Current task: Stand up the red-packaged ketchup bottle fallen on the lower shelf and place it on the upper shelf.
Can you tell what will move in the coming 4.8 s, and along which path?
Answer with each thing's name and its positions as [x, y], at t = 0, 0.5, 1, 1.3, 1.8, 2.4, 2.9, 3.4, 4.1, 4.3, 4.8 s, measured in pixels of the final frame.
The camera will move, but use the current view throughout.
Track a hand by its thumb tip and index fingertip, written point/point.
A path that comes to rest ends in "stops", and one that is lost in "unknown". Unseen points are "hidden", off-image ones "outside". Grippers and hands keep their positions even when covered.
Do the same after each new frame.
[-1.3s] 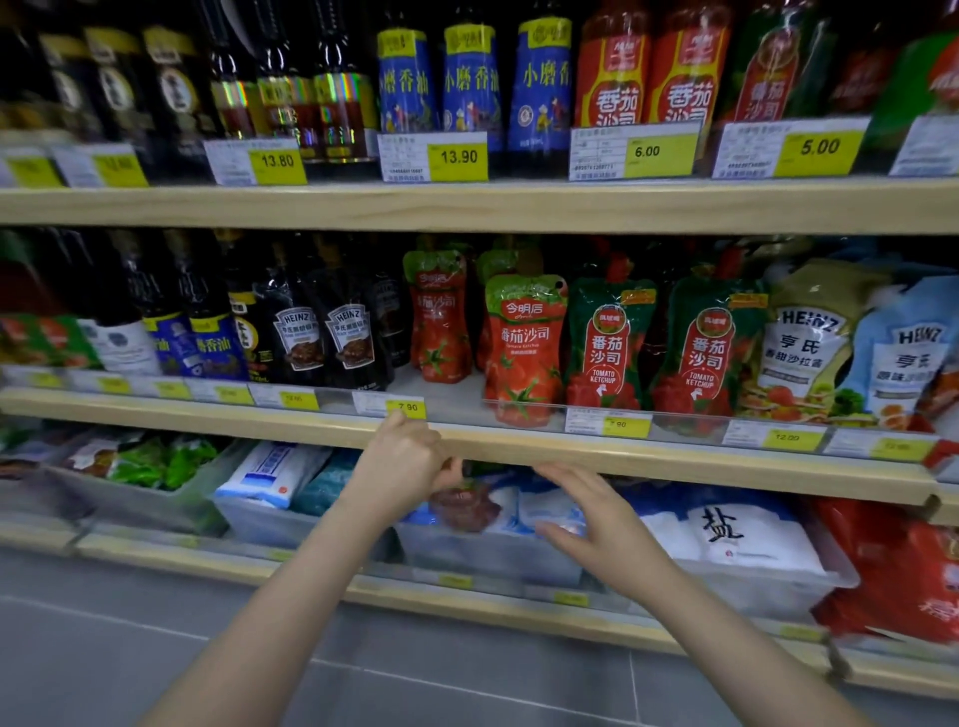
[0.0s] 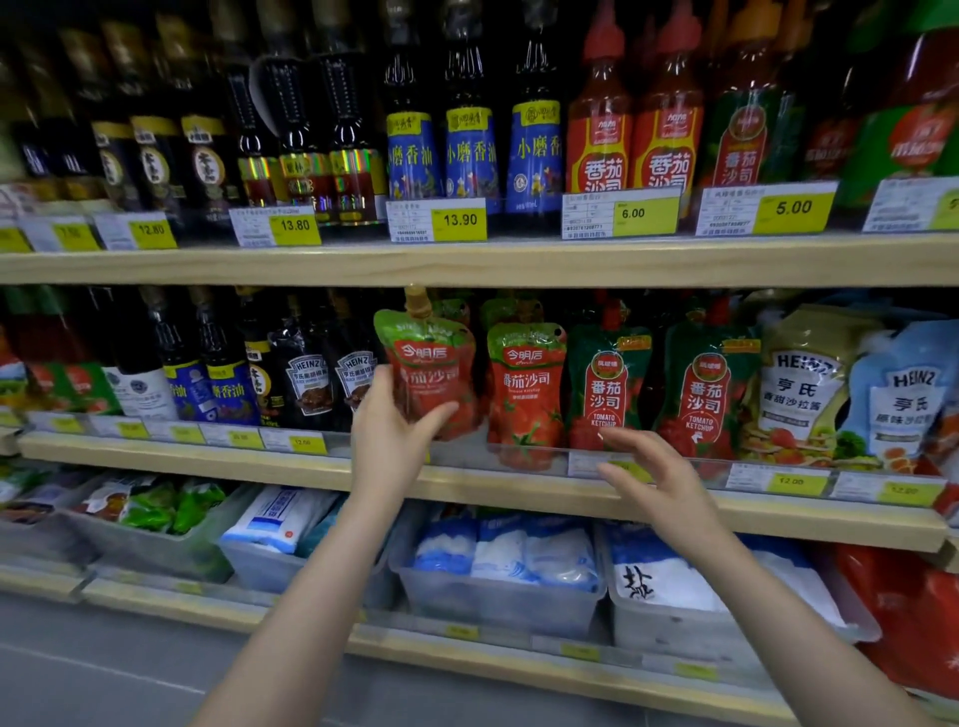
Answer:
red ketchup pouch with light green top: [430, 372] [445, 389] [434, 382] stops
left hand: [456, 403]/[418, 375] [462, 416]/[429, 386] [471, 411]/[395, 363] [478, 416]/[391, 377] [462, 417]/[405, 401] [458, 414]/[407, 403] [616, 451]/[564, 394] [639, 429]/[559, 391] [636, 432]/[564, 393] [633, 427]/[566, 387] [653, 422]/[574, 382]
right hand: [599, 464]/[591, 428] [626, 476]/[627, 447] [621, 468]/[631, 436] [547, 443]/[566, 402] [519, 417]/[557, 393] [506, 415]/[538, 401] [669, 433]/[726, 408] [663, 424]/[724, 394] [664, 435]/[723, 404] [667, 431]/[716, 405] [671, 430]/[732, 394]

